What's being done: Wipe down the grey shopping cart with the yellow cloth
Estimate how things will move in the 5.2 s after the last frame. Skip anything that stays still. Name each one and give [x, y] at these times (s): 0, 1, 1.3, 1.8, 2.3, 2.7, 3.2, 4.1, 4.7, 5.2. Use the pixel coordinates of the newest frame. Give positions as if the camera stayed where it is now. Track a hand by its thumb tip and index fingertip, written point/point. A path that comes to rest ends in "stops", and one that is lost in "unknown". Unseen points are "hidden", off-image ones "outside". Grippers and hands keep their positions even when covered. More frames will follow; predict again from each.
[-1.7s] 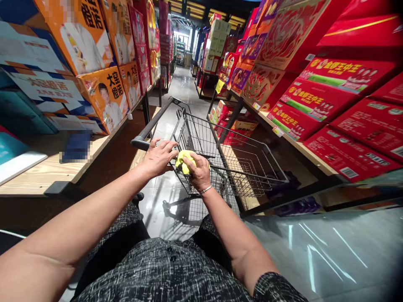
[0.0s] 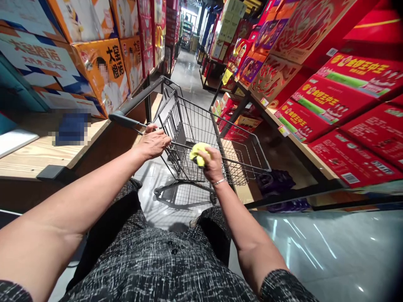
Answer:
grey wire shopping cart: hidden [187, 141] [188, 141] [190, 139] [192, 140] [194, 141] [192, 141] [195, 145] [188, 138] [190, 131]
yellow cloth: [199, 154] [160, 163] [186, 180] [183, 151] [196, 151] [207, 151] [245, 157] [207, 178] [221, 159] [204, 173]
right hand: [202, 160]/[198, 153] [154, 170]/[148, 169] [181, 185]/[178, 185] [184, 159]/[179, 156] unknown

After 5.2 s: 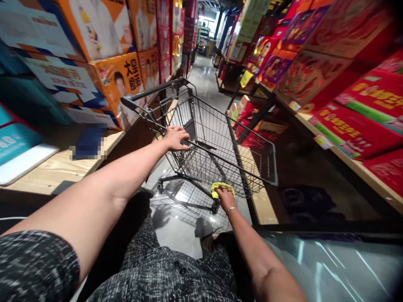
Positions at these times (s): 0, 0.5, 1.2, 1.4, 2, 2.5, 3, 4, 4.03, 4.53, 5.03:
grey wire shopping cart: [207, 143] [208, 139] [206, 139] [206, 140] [206, 143] [208, 140] [203, 140] [204, 147] [204, 147] [202, 148] [201, 150]
yellow cloth: [221, 189] [238, 177] [261, 180] [242, 192] [266, 185] [264, 181] [230, 175] [205, 207] [204, 206] [203, 209] [241, 200]
left hand: [189, 148]/[190, 142] [214, 164]/[222, 152] [210, 161]/[218, 156] [210, 163]/[217, 158] [210, 163]/[217, 158] [211, 161]/[219, 153] [214, 170]/[220, 159] [204, 171]/[204, 172] [203, 171]/[204, 172] [203, 172]/[200, 173] [206, 181]/[201, 183]
right hand: [223, 191]/[216, 189] [241, 182]/[236, 175] [261, 186]/[259, 178] [247, 202]/[241, 193] [274, 192]/[271, 181] [262, 188]/[264, 183] [234, 181]/[234, 172] [201, 212]/[193, 209] [200, 212]/[193, 209] [203, 216]/[197, 207] [249, 203]/[243, 196]

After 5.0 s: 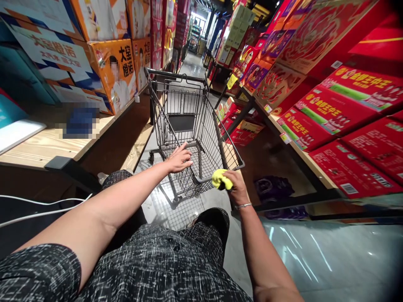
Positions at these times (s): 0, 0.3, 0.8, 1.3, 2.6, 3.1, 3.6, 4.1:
grey wire shopping cart: [189, 137] [189, 136] [191, 137] [191, 136] [197, 138] stops
yellow cloth: [220, 179] [225, 170] [195, 194] [222, 180] [191, 174] [185, 190] [196, 186] [180, 170]
left hand: [192, 163]/[188, 165] [189, 163]/[188, 165] [194, 165]/[194, 162] [192, 166]/[176, 142] [175, 178]/[184, 163] [186, 161]/[178, 162] [181, 160]/[175, 160] [173, 153]/[170, 156]
right hand: [226, 180]/[222, 175] [228, 176]/[226, 168] [197, 197]/[194, 194] [223, 183]/[223, 178] [187, 181]/[181, 177] [187, 191]/[182, 189] [191, 192]/[187, 189] [181, 175]/[176, 168]

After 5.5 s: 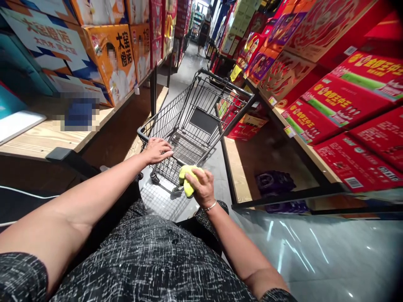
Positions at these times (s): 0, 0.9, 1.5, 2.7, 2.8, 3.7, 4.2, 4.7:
grey wire shopping cart: [192, 134] [187, 135] [188, 131] [185, 131] [185, 130] [198, 137] [202, 139] [201, 140]
yellow cloth: [188, 178] [183, 169] [192, 154] [192, 141] [205, 134] [214, 139] [189, 146] [165, 172]
left hand: [174, 154]/[173, 155] [170, 153]/[165, 160] [163, 151]/[167, 150] [167, 166]/[168, 156] [167, 166]/[169, 156] [162, 159]/[164, 148] [161, 137]/[164, 143] [157, 134]/[164, 141]
right hand: [189, 181]/[184, 175] [182, 172]/[180, 166] [193, 155]/[194, 147] [196, 143]/[190, 138] [208, 137]/[202, 132] [217, 141]/[213, 138] [186, 152]/[182, 145] [163, 176]/[159, 175]

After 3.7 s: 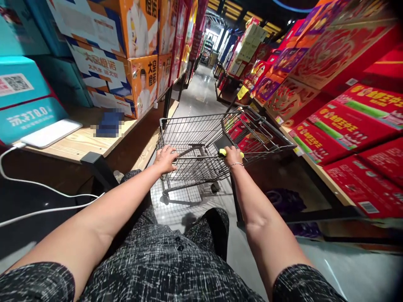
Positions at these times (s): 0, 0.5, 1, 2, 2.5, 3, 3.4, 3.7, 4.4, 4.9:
grey wire shopping cart: [208, 149] [212, 152] [211, 152] [212, 153] [216, 152] [216, 152] [216, 152] [217, 152] [217, 151] [213, 148]
yellow cloth: [225, 153] [202, 158] [175, 182] [185, 179] [194, 178] [189, 175] [204, 167] [210, 161] [227, 150] [208, 150]
left hand: [175, 169]/[179, 159] [177, 148]/[179, 153] [175, 145]/[179, 151] [176, 148]/[177, 150] [189, 182]/[192, 172] [190, 179]/[188, 175] [198, 177]/[200, 177] [191, 151]/[191, 147] [188, 149]/[190, 144] [193, 155]/[194, 147]
right hand: [228, 155]/[224, 152] [198, 163]/[195, 156] [173, 185]/[169, 183] [186, 185]/[181, 178] [195, 184]/[194, 176] [179, 191]/[194, 172] [207, 174]/[205, 165] [209, 166]/[207, 160] [224, 156]/[223, 148] [210, 154]/[206, 149]

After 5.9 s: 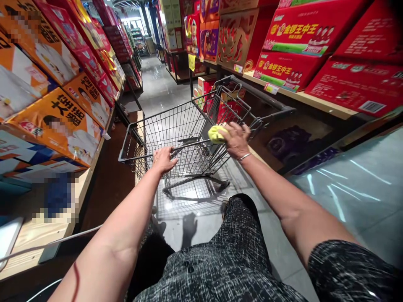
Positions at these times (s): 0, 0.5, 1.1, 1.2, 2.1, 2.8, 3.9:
yellow cloth: [217, 133] [196, 154] [191, 142] [185, 145] [229, 145] [263, 128] [186, 146]
left hand: [177, 158]/[175, 151] [174, 160]/[174, 151] [170, 163]/[175, 148] [170, 163]/[175, 149] [174, 165]/[177, 148] [175, 164]/[177, 149] [183, 162]/[180, 144]
right hand: [226, 139]/[218, 132] [196, 163]/[191, 162] [193, 152]/[186, 147] [186, 155]/[179, 151] [229, 153]/[224, 149] [261, 134]/[258, 129] [193, 154]/[181, 146]

